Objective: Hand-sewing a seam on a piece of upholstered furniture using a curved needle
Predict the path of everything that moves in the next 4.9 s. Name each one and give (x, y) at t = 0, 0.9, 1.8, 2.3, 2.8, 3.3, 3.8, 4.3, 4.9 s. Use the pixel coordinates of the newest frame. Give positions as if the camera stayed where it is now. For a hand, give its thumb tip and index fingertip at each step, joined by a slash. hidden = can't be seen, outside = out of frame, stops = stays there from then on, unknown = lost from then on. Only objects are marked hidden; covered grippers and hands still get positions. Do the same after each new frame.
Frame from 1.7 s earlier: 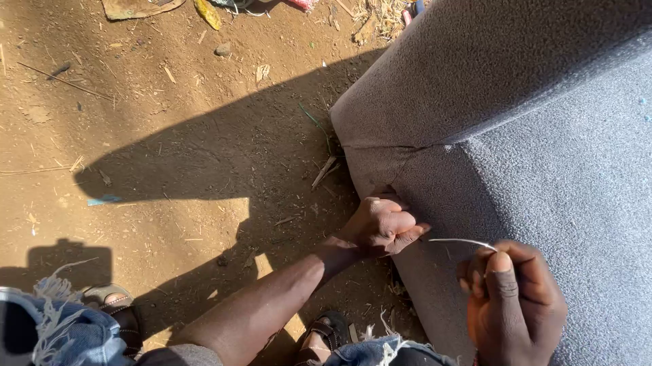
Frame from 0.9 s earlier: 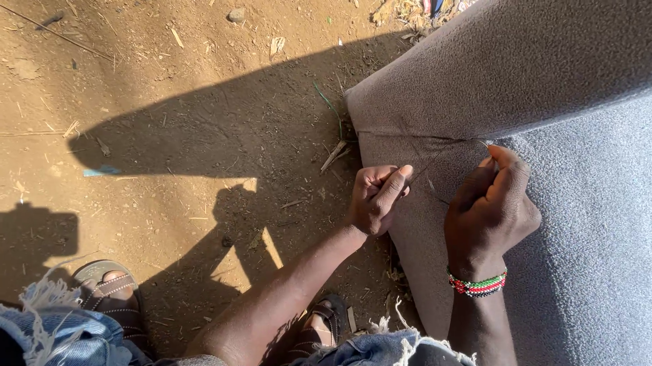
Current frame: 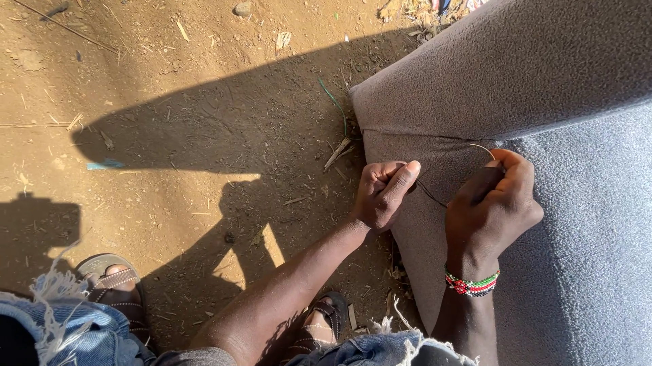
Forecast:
curved metal needle: (484, 148) (456, 141) (417, 79) (425, 212) outside (481, 167) (473, 138) (467, 135) (458, 130)
sewing thread: (430, 195) (409, 152) (441, 126) (477, 195) (534, 249) (427, 163) (430, 158) (426, 154) (410, 167)
left hand: (415, 165)/(398, 198) (366, 114)/(376, 107) (379, 107)/(374, 112) (416, 122)/(422, 95) (480, 197)/(442, 190) (415, 104)/(383, 112) (405, 105)/(382, 119) (410, 103)/(385, 118) (407, 114)/(380, 129)
right hand: (503, 166)/(496, 155) (462, 167)/(469, 153) (522, 195)/(527, 186) (483, 248)/(442, 237) outside (517, 191)/(492, 198) (500, 161)/(485, 164) (485, 155)/(473, 156) (472, 142)/(456, 147)

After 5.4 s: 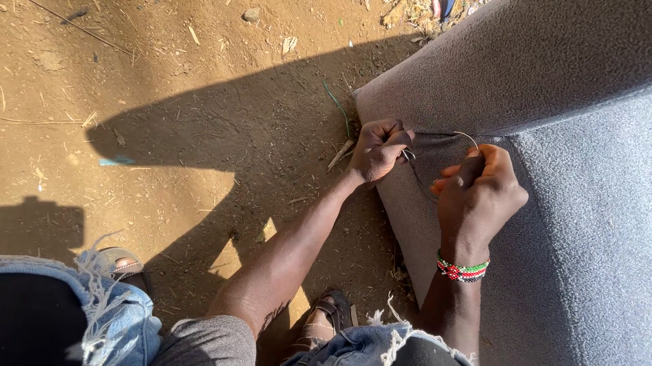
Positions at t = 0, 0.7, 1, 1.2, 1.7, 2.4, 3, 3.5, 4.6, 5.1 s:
curved metal needle: (467, 135) (458, 132) (447, 131) (453, 128) (391, 111) (551, 350) (460, 165) (454, 151) stops
sewing thread: (414, 170) (415, 167) (416, 153) (418, 147) (439, 139) (485, 303) (416, 181) (420, 191) (424, 183) (423, 184)
left hand: (415, 133)/(391, 151) (392, 159)/(387, 155) (411, 126)/(411, 122) (418, 133)/(417, 138) (367, 117)/(367, 112) (472, 262)/(463, 236) (408, 154)/(400, 167) (423, 147)/(422, 146) (421, 152)/(423, 148) (419, 155)/(422, 151)
right hand: (481, 152)/(466, 151) (471, 162)/(474, 152) (462, 148)/(465, 140) (491, 163)/(505, 153) (490, 171)/(496, 149) outside (474, 177)/(453, 188) (468, 164)/(449, 174) (466, 165)/(468, 158) (475, 164)/(467, 157)

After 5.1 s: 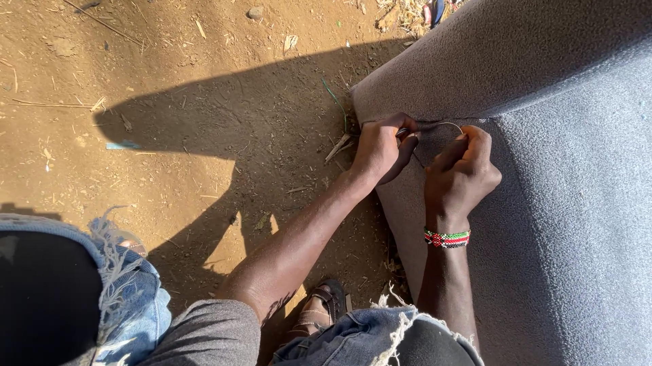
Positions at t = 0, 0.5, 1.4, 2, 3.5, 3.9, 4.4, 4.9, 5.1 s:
curved metal needle: (451, 124) (437, 126) (432, 127) (357, 117) (416, 132) (444, 127) (435, 126) stops
sewing thread: (419, 161) (407, 165) (393, 147) (384, 135) (389, 131) (400, 152) (397, 150) (393, 151) (392, 151)
left hand: (414, 136)/(417, 131) (407, 130)/(409, 125) (403, 126)/(405, 125) (340, 125)/(339, 135) (381, 94)/(369, 110) (381, 100)/(378, 118) (381, 90)/(377, 108) stops
right hand: (466, 137)/(459, 130) (447, 139)/(441, 131) (443, 136)/(452, 130) (482, 145)/(496, 136) (437, 145)/(426, 159) (451, 142)/(446, 148) (448, 140)/(444, 134) (444, 143)/(441, 136) (443, 143)/(439, 136)

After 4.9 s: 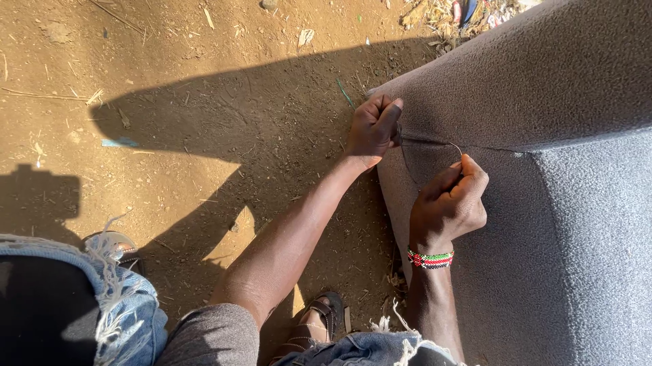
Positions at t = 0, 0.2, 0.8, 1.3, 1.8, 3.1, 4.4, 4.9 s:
curved metal needle: (456, 146) (455, 147) (449, 147) (457, 149) (451, 145) (350, 123) (420, 172) (445, 169)
sewing thread: (407, 168) (406, 168) (406, 174) (416, 172) (409, 166) (394, 136) hidden (409, 178)
left hand: (401, 100)/(394, 120) (401, 100)/(394, 120) (400, 106)/(393, 125) (403, 122)/(398, 138) (399, 150)/(400, 140) (339, 140)/(338, 151) (408, 142)/(405, 126) (417, 147)/(408, 160)
right hand: (466, 167)/(463, 159) (465, 167)/(461, 159) (453, 159)/(453, 152) (472, 164)/(465, 155) (439, 166)/(458, 152) (503, 181)/(514, 176) (447, 182)/(427, 194) (470, 187)/(452, 200)

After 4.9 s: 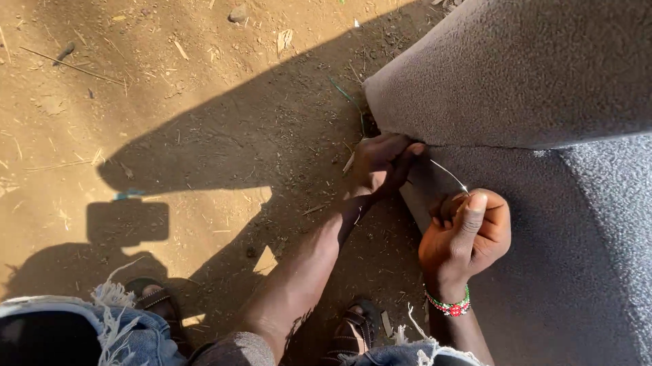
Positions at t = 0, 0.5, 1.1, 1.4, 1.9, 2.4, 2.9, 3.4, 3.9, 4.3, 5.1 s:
curved metal needle: (448, 173) (459, 155) (444, 150) (446, 150) (438, 146) (440, 149) (436, 152) (433, 142) (411, 137) (409, 131) (431, 212)
sewing thread: (412, 184) (423, 203) (402, 199) (406, 199) (405, 197) (406, 198) (409, 195) (418, 167) (441, 145) (441, 138) (430, 207)
left hand: (419, 143)/(412, 159) (413, 149)/(392, 172) (408, 141)/(401, 165) (410, 141)/(406, 164) (411, 142)/(407, 164) (402, 146)/(411, 155) (405, 152)/(401, 139) (408, 144)/(401, 146) (381, 154)/(382, 166) (382, 162)/(377, 158) (341, 169)/(339, 162)
right hand: (482, 193)/(463, 209) (477, 174)/(473, 178) (456, 164)/(449, 171) (455, 164)/(449, 171) (452, 152)/(450, 162) (461, 161)/(453, 157) (444, 176)/(450, 162) (440, 174)/(453, 161) (468, 211)/(508, 194) (507, 248)/(521, 233) (351, 135)/(356, 136)

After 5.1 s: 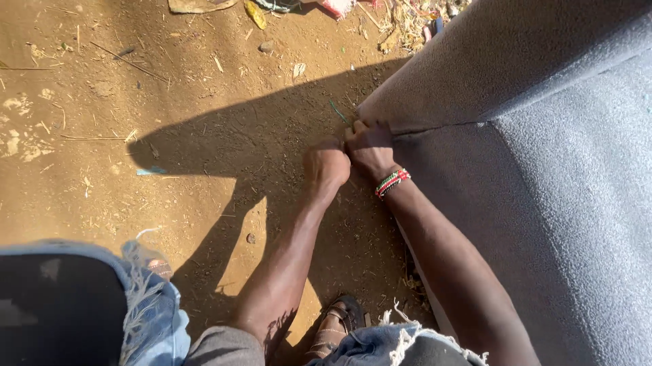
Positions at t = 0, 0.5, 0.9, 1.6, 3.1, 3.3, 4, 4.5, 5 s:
curved metal needle: (421, 159) (450, 194) (476, 164) (412, 135) (405, 127) (409, 126) (411, 127) (410, 131) (368, 115)
sewing thread: (420, 157) (418, 181) (429, 183) (398, 159) (380, 161) (382, 159) (393, 160) (398, 147) (402, 131)
left hand: (346, 155)/(342, 153) (409, 146)/(418, 140) (388, 174)/(378, 169) (392, 116)/(389, 117) (377, 113)/(379, 118) (378, 114)/(379, 119) (374, 134)/(375, 127) (390, 139)/(386, 143) (354, 133)/(354, 141)
right hand: (352, 134)/(356, 135) (493, 197)/(471, 209) (508, 175)/(488, 188) (422, 146)/(417, 154) (412, 136)/(409, 134) (419, 135)/(417, 132) (414, 147)/(416, 137) (408, 142)/(422, 133) (435, 143)/(446, 136)

